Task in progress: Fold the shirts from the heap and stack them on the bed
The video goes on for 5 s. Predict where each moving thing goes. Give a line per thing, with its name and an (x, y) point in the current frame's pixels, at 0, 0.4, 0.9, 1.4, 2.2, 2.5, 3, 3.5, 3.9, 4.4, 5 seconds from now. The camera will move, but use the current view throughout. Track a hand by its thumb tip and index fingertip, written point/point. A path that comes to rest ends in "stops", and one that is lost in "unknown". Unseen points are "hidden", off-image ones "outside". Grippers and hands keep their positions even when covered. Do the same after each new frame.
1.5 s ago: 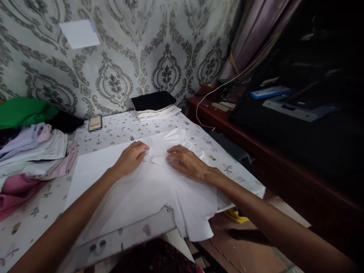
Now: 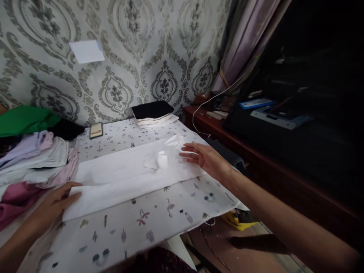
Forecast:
white T-shirt: (136, 173) (139, 172) (137, 176) (139, 179) (146, 175) (148, 174) (147, 173) (142, 172) (139, 169) stops
left hand: (82, 186)/(83, 190) (98, 178)/(97, 171) (160, 159)/(157, 160) (160, 155)/(157, 158) (167, 149)/(168, 146) (171, 149)/(172, 148) (167, 148)/(168, 149) (152, 150)/(152, 148) (111, 185)/(108, 184) (105, 187)/(99, 193) (76, 195)/(75, 195)
right hand: (191, 144)/(187, 149) (198, 161)/(199, 164) (200, 164)/(199, 166) (174, 147)/(174, 149) (201, 156)/(204, 164) (204, 161)/(207, 165) (203, 164)/(201, 164) (200, 163)/(198, 158) (157, 164)/(149, 164) (157, 165)/(155, 169) (155, 164)/(154, 166)

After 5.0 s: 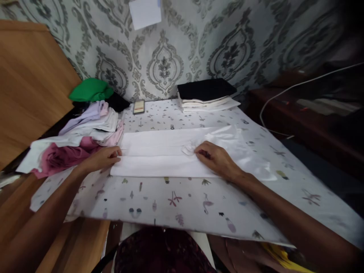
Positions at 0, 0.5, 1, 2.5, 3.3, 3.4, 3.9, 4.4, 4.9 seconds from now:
white T-shirt: (179, 154) (177, 155) (177, 153) (196, 160) (175, 148) (175, 148) (175, 148) (173, 152) (175, 151)
left hand: (121, 158)/(120, 158) (135, 169)/(137, 153) (157, 169)/(165, 149) (211, 132)/(213, 134) (220, 151)/(217, 140) (214, 150)/(212, 139) (130, 133)/(131, 128) (130, 135)/(130, 130) (130, 135)/(132, 132)
right hand: (197, 153)/(195, 155) (231, 162)/(226, 147) (310, 165)/(287, 168) (280, 175)/(270, 168) (225, 179)/(223, 155) (226, 179)/(223, 154) (153, 180)/(151, 172) (110, 176)/(115, 168) (156, 124)/(157, 123)

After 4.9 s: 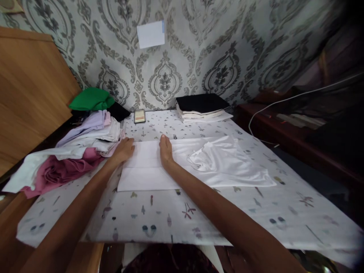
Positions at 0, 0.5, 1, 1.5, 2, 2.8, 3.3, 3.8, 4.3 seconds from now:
white T-shirt: (185, 162) (188, 164) (202, 162) (207, 164) (205, 162) (210, 161) (210, 161) (210, 161) (207, 163)
left hand: (134, 145)/(135, 142) (131, 146)/(132, 144) (156, 128)/(156, 126) (192, 136)/(186, 138) (192, 132)/(189, 134) (174, 148)/(172, 139) (178, 176)/(176, 159) (163, 197)/(167, 195) (157, 203)/(169, 190)
right hand: (163, 135)/(161, 133) (123, 191)/(124, 185) (166, 176)/(167, 174) (203, 179)/(203, 177) (204, 179)/(206, 181) (178, 149)/(177, 144) (179, 151)/(177, 144) (176, 161)/(172, 154) (176, 185)/(173, 188)

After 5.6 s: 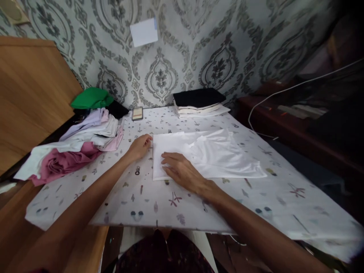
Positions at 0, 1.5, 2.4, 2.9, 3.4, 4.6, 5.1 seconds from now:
white T-shirt: (199, 155) (201, 152) (180, 157) (195, 149) (200, 163) (202, 165) (193, 164)
left hand: (149, 143)/(153, 142) (152, 131)/(150, 136) (142, 135)/(139, 131) (173, 116)/(172, 114) (211, 131)/(208, 132) (198, 159)/(203, 157) (179, 133)/(174, 134)
right hand: (165, 167)/(161, 167) (167, 161)/(167, 154) (140, 178)/(138, 175) (195, 166)/(182, 148) (236, 180)/(221, 173) (193, 139)/(193, 132) (183, 150)/(189, 138)

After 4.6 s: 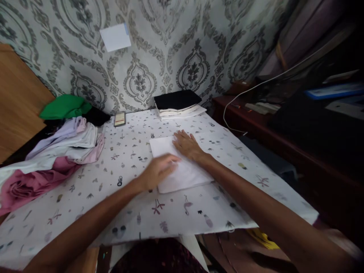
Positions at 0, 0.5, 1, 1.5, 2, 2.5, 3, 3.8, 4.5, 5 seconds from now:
white T-shirt: (182, 167) (175, 166) (175, 165) (176, 166) (176, 166) (176, 166) (176, 166) (174, 160) (179, 120) (176, 94)
left hand: (175, 162)/(181, 159) (159, 137)/(155, 138) (157, 136)/(157, 139) (160, 202)/(165, 202) (157, 195)/(165, 189) (158, 195)/(159, 196) (152, 211)/(159, 207) (151, 157)/(146, 160) (155, 123)/(157, 117) (161, 101)/(157, 94)
right hand: (173, 142)/(174, 134) (164, 153)/(170, 141) (164, 153)/(170, 141) (163, 152)/(166, 141) (151, 154)/(150, 146) (151, 155)/(150, 146) (151, 155)/(150, 146) (183, 139)/(182, 137) (195, 112)/(196, 115) (192, 96)/(192, 95)

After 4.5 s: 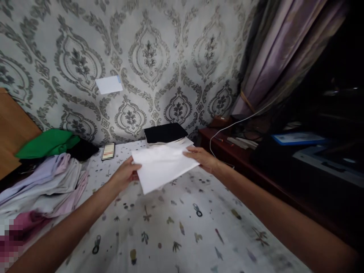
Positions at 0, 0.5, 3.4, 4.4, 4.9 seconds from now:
white T-shirt: (164, 165) (163, 130) (157, 141) stops
lavender T-shirt: (37, 174) (37, 174) (137, 198) (144, 223) (145, 232)
left hand: (141, 165)/(143, 157) (150, 134)/(147, 127) (86, 212)/(86, 211) (56, 250)/(61, 231) (81, 238)/(76, 242)
right hand: (180, 153)/(181, 154) (178, 130)/(178, 130) (184, 200)/(183, 196) unknown

